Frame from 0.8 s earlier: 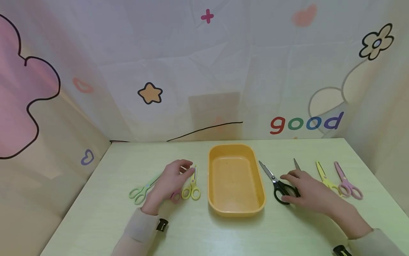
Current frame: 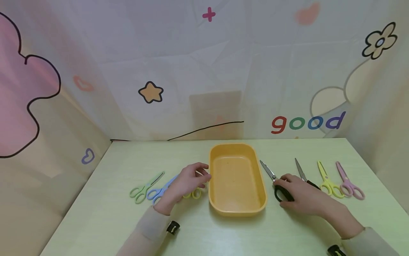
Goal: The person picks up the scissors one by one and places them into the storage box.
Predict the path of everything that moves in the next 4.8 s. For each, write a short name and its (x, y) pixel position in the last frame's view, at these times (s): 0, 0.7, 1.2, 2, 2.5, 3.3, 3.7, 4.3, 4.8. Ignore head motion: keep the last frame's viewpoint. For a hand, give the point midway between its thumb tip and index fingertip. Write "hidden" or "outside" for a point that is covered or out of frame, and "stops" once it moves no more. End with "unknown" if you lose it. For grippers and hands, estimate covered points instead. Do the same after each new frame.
black-handled scissors: (277, 183) (275, 181) (274, 181) (274, 166) (257, 167) (233, 178) (227, 183) stops
right hand: (272, 190) (268, 190) (267, 190) (266, 174) (250, 175) (228, 186) (223, 192) (222, 191) (231, 180)

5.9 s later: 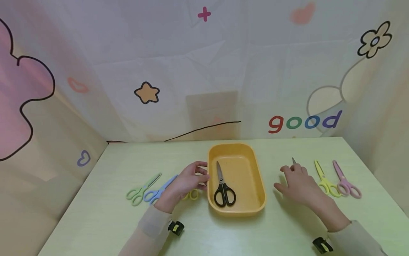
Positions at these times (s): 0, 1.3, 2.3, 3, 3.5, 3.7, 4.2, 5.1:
black-handled scissors: (302, 180) (292, 178) (291, 180) (289, 175) (284, 168) (281, 165) (265, 166) (243, 176)
right hand: (276, 176) (278, 178) (281, 184) (275, 180) (270, 174) (267, 173) (255, 174) (236, 185)

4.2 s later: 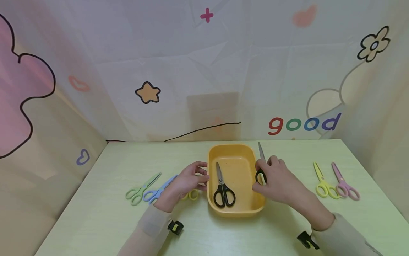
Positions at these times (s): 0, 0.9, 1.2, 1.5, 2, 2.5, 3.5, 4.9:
black-handled scissors: (265, 167) (242, 177) (241, 181) (242, 183) stops
right hand: (255, 174) (236, 186) (235, 190) (236, 192) (236, 193) (234, 190) (250, 171) (295, 171)

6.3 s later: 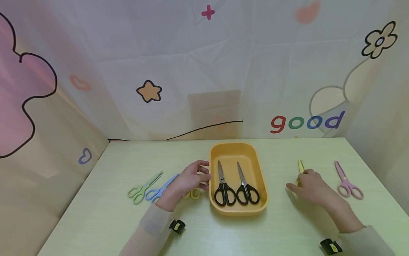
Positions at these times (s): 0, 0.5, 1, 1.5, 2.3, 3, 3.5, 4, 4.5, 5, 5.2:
yellow craft scissors: (305, 178) (302, 178) (302, 177) (299, 175) (295, 171) (274, 165) (257, 168) (243, 173) (244, 180) stops
right hand: (290, 183) (287, 175) (287, 180) (287, 180) (281, 178) (264, 175) (249, 178) (239, 183) (239, 188) (238, 187) (235, 183)

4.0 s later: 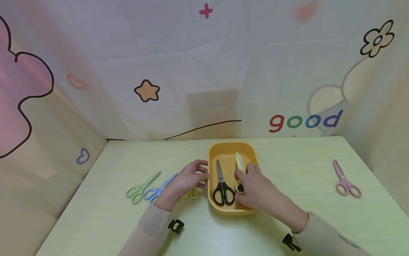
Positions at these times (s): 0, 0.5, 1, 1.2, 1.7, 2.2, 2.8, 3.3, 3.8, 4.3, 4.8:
yellow craft scissors: (243, 174) (244, 180) stops
pink craft scissors: (344, 179) (344, 179) (344, 179) (344, 179) (344, 179) (344, 179) (344, 179) (344, 179) (341, 179) (323, 177) (308, 177)
right hand: (239, 184) (239, 188) (237, 187) (235, 184) (253, 170) (277, 167) (297, 172) (313, 170) (315, 180) (302, 180) (289, 180)

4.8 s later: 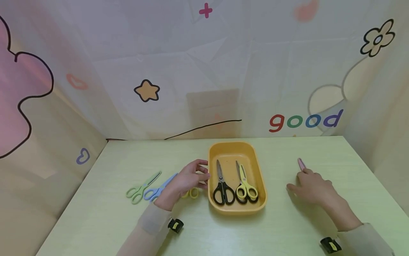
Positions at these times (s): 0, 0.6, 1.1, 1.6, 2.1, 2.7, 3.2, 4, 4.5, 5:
pink craft scissors: (308, 177) (307, 176) (307, 177) (304, 176) (295, 170) (270, 165) (252, 167) (247, 179) (247, 183) (248, 183)
right hand: (289, 179) (297, 177) (298, 180) (291, 180) (280, 175) (261, 174) (246, 179) (240, 187) (240, 186) (237, 184)

